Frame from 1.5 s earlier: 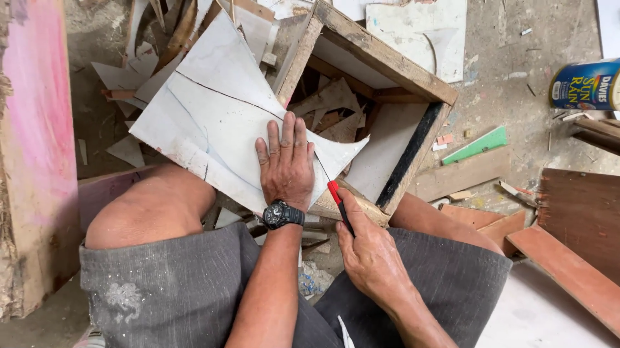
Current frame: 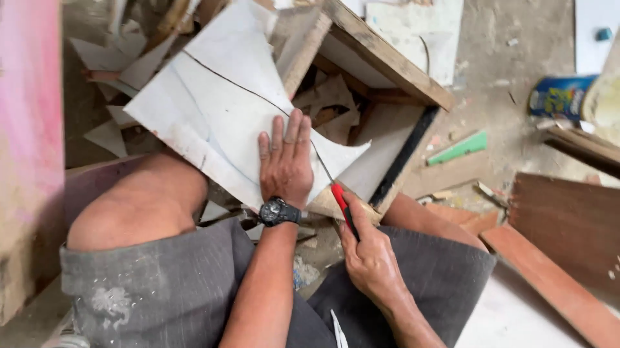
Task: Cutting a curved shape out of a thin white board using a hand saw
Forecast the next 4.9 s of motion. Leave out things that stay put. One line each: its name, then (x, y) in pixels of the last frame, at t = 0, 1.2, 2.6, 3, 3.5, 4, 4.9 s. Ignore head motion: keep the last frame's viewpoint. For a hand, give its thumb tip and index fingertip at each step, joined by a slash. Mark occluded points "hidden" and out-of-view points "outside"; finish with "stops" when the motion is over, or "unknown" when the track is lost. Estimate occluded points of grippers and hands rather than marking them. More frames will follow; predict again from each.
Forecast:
red and black handled hand saw: (338, 193) (376, 258) (336, 192) (340, 187) (344, 196) (338, 200) (349, 209)
thin white board with blue curved markings: (225, 145) (227, 144) (227, 144) (222, 149) (223, 149) (222, 148) (244, 186)
pointed white board offcut: (237, 53) (237, 54) (233, 54) (217, 57) (211, 58) (223, 60) (228, 101)
left hand: (297, 147)/(306, 119) (295, 144)/(306, 115) (295, 147)/(303, 117) (292, 143)/(300, 115) (303, 134)/(306, 110) (303, 136)/(310, 111) (319, 159)/(319, 146)
right hand: (344, 229)/(343, 191) (390, 307)/(387, 265) (343, 229)/(344, 191) (350, 223)/(344, 185) (354, 237)/(348, 197) (345, 231)/(340, 194) (363, 241)/(354, 203)

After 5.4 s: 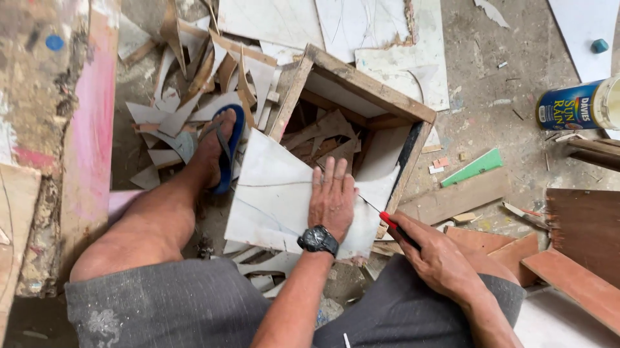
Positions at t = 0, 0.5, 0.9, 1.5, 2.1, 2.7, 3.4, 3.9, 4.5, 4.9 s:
red and black handled hand saw: (386, 217) (350, 205) (362, 216) (329, 189) (320, 211) (321, 201) (326, 208) (324, 204) (352, 234) (329, 214)
thin white board with blue curved markings: (298, 217) (272, 222) (275, 220) (233, 182) (228, 201) stops
pointed white board offcut: (271, 164) (226, 173) (246, 166) (211, 115) (213, 138) stops
left hand: (352, 186)/(347, 178) (315, 175)/(307, 173) (339, 181)/(335, 186) (312, 147)/(305, 154) (311, 163)/(301, 173) (311, 151)/(301, 165) (313, 151)/(302, 164) stops
right hand: (396, 240)/(385, 212) (366, 234)/(350, 204) (377, 241)/(367, 211) (343, 214)/(336, 187) (330, 235)/(325, 205) (334, 231)/(325, 198) (337, 236)/(334, 205) (336, 231)/(327, 200) (366, 268)/(359, 233) (342, 246)/(338, 212)

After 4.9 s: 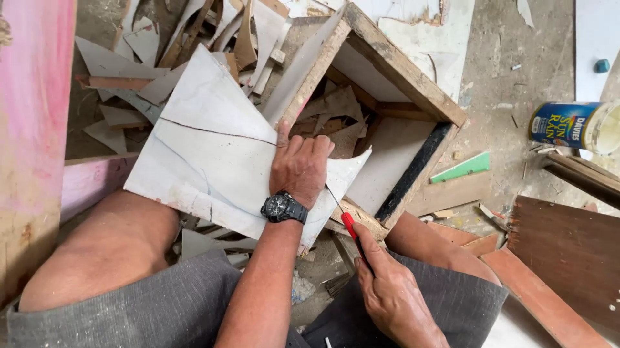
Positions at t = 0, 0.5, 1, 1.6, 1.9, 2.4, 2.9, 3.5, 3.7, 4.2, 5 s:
red and black handled hand saw: (347, 219) (346, 217) (345, 210) (349, 219) (356, 231) (351, 227) (349, 225) (356, 219) (358, 214) (351, 216) (350, 218)
pointed white board offcut: (208, 102) (202, 100) (211, 97) (203, 93) (204, 101) (206, 96) (205, 93) (195, 101) (190, 102) (187, 100) (196, 104)
left hand: (332, 139)/(322, 148) (331, 135)/(321, 148) (312, 141)/(327, 125) (315, 139)/(324, 130) (312, 140)/(324, 130) (313, 136)/(323, 131) (311, 138)/(323, 129) (341, 145)/(321, 149) (338, 143)/(322, 145) (343, 134)/(318, 140) (348, 136)/(324, 150)
right hand: (358, 259)/(357, 220) (357, 259)/(357, 217) (354, 247)/(348, 209) (360, 262)/(353, 224) (369, 273)/(361, 231) (362, 268)/(356, 229) (356, 266)/(357, 228) (369, 250)/(366, 215) (372, 245)/(368, 213) (359, 250)/(360, 213) (361, 261)/(365, 219)

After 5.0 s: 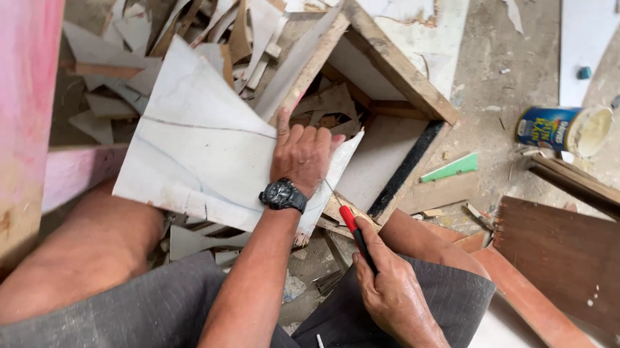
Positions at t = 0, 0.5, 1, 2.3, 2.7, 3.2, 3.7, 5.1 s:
red and black handled hand saw: (346, 214) (371, 248) (368, 252) (351, 222) (378, 272) (353, 228) (368, 256) (357, 239)
right hand: (356, 257)/(361, 216) (386, 300)/(387, 260) (388, 307)/(381, 265) (359, 267)/(361, 229) (398, 323)/(392, 286) (361, 274)/(360, 233) (381, 309)/(381, 269) (363, 278)/(362, 236)

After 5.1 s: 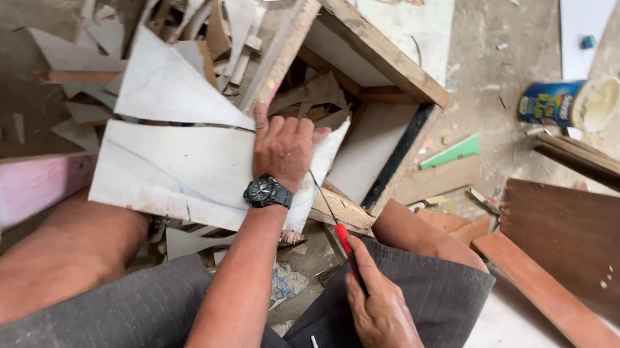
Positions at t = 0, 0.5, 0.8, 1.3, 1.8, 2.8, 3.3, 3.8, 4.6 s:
red and black handled hand saw: (341, 231) (345, 240) (344, 239) (352, 247) (360, 196) (335, 174) (339, 165) (358, 185) outside
thin white board with blue curved markings: (201, 176) (200, 174) (197, 173) (202, 173) (225, 179) (254, 220) (265, 236) (301, 258) (397, 334)
pointed white board offcut: (167, 89) (164, 89) (163, 84) (168, 89) (192, 97) outside (211, 74) hidden hidden
left hand: (329, 124)/(302, 134) (331, 124)/(302, 131) (330, 122)/(301, 133) (331, 123)/(302, 130) (329, 126)/(305, 134) outside (163, 52)/(146, 51) (293, 227)/(271, 226) (398, 330)/(349, 244)
right hand: (348, 272)/(346, 228) (358, 287)/(354, 237) (357, 285)/(353, 240) (360, 293)/(362, 251) (335, 240)/(345, 205) (313, 209)/(313, 184) (319, 199)/(317, 184) (348, 216)/(345, 190) outside

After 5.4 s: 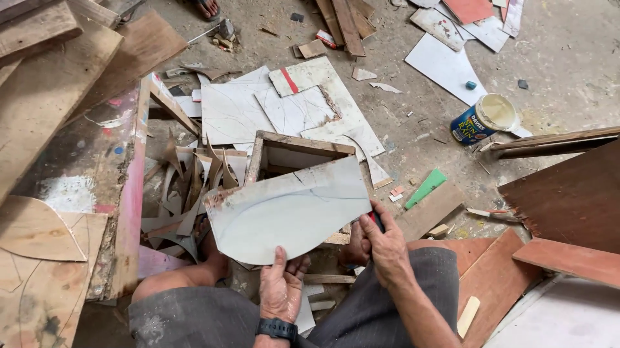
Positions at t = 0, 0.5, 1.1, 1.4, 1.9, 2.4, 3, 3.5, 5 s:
red and black handled hand saw: (372, 217) (405, 220) (311, 153) (311, 192) (308, 224) (304, 227) (313, 215) (277, 196) (261, 194)
thin white board with blue curved markings: (289, 211) (332, 221) (294, 241) (296, 229) (298, 233) (306, 237) (284, 219) (275, 221) (275, 218)
left hand: (278, 250)/(280, 241) (329, 276)/(330, 280) (257, 215)/(257, 215) (258, 213)/(263, 221) (262, 228)/(256, 243) (262, 232)/(256, 234) (233, 194)/(238, 195) (231, 189)/(230, 193) (236, 187)/(234, 192)
right hand: (365, 218)/(370, 200) (395, 201)/(398, 187) (314, 183)/(315, 160) (324, 220)/(326, 195) (317, 246)/(318, 224) (317, 253)/(316, 230) (324, 242)/(325, 221) (288, 219)/(291, 200) (272, 214)/(272, 195)

